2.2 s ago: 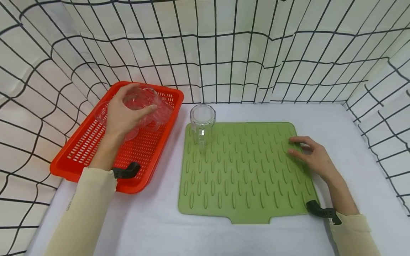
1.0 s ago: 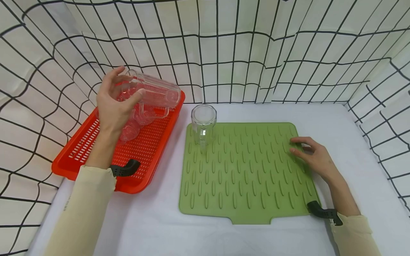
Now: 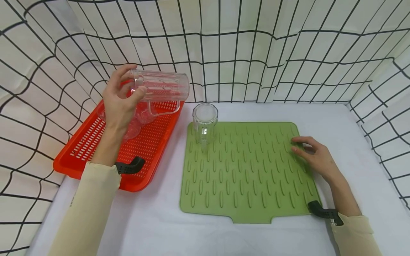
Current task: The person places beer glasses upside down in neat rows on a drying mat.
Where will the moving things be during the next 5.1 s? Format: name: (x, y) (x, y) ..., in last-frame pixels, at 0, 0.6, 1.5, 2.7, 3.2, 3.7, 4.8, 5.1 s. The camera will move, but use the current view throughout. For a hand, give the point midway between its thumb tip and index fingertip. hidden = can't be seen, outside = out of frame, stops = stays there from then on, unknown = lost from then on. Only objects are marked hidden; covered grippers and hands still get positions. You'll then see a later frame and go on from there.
clear glass beer mug: (160, 87) (163, 84) (171, 86) (180, 89) (185, 91) (192, 94) (209, 99) (213, 100)
left hand: (134, 78) (134, 77) (142, 80) (151, 82) (155, 83) (163, 86) (179, 90) (182, 91)
right hand: (284, 144) (283, 144) (284, 143) (288, 139) (283, 132) (277, 125) (255, 116) (250, 115)

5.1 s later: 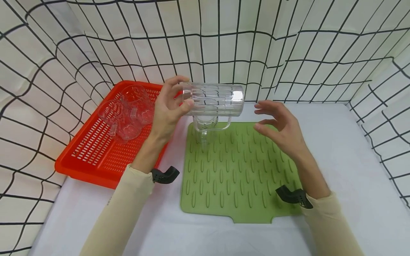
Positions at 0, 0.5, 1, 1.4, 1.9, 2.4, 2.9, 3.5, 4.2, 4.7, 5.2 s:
clear glass beer mug: (213, 100) (221, 105) (228, 108) (232, 109) (233, 108) (237, 107) (242, 107) (252, 106) (253, 112) (250, 114) (249, 117)
left hand: (182, 92) (191, 95) (198, 98) (200, 98) (201, 96) (209, 103) (212, 106) (205, 109) (199, 124) (202, 140) (204, 149)
right hand: (250, 115) (244, 111) (242, 111) (245, 113) (248, 111) (250, 110) (256, 108) (263, 102) (253, 106) (247, 108) (245, 110)

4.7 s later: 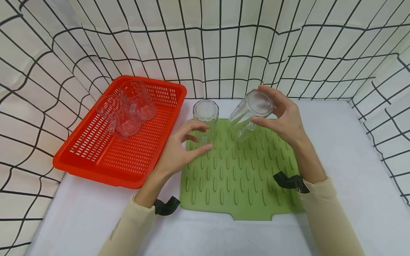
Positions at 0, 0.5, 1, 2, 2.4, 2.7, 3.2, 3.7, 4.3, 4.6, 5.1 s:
clear glass beer mug: (251, 112) (251, 114) (250, 117) (248, 120) (247, 120) (246, 121) (245, 120) (244, 120) stops
left hand: (203, 137) (204, 147) (203, 155) (201, 169) (202, 173) stops
right hand: (249, 105) (247, 107) (244, 109) (241, 112) (240, 113) (238, 113) (237, 113) stops

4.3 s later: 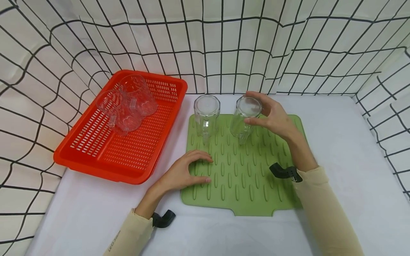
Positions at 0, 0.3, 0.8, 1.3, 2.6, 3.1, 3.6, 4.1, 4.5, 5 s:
left hand: (204, 171) (204, 170) (204, 170) (204, 170) (204, 172) (204, 171) (204, 169) (205, 167) (203, 163) (199, 148)
right hand: (237, 107) (237, 107) (236, 107) (235, 108) (243, 109) (250, 113) (258, 119) (265, 128) (269, 137) (273, 145)

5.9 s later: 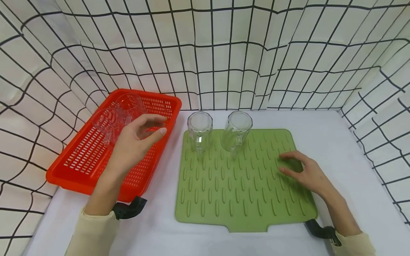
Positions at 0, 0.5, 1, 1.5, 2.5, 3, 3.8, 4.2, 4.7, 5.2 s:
left hand: (159, 124) (145, 112) (130, 104) (125, 102) (123, 106) (124, 109) (122, 101) (124, 96) stops

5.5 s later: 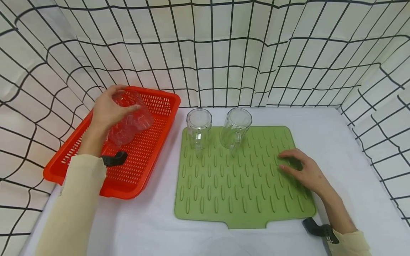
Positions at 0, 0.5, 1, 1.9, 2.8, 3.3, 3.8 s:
clear glass beer mug: (134, 109) (135, 103) (137, 100) (139, 99) (147, 95) (152, 92) (159, 91)
left hand: (125, 94) (124, 88) (122, 87) (115, 91) (118, 89) (122, 87) (129, 86)

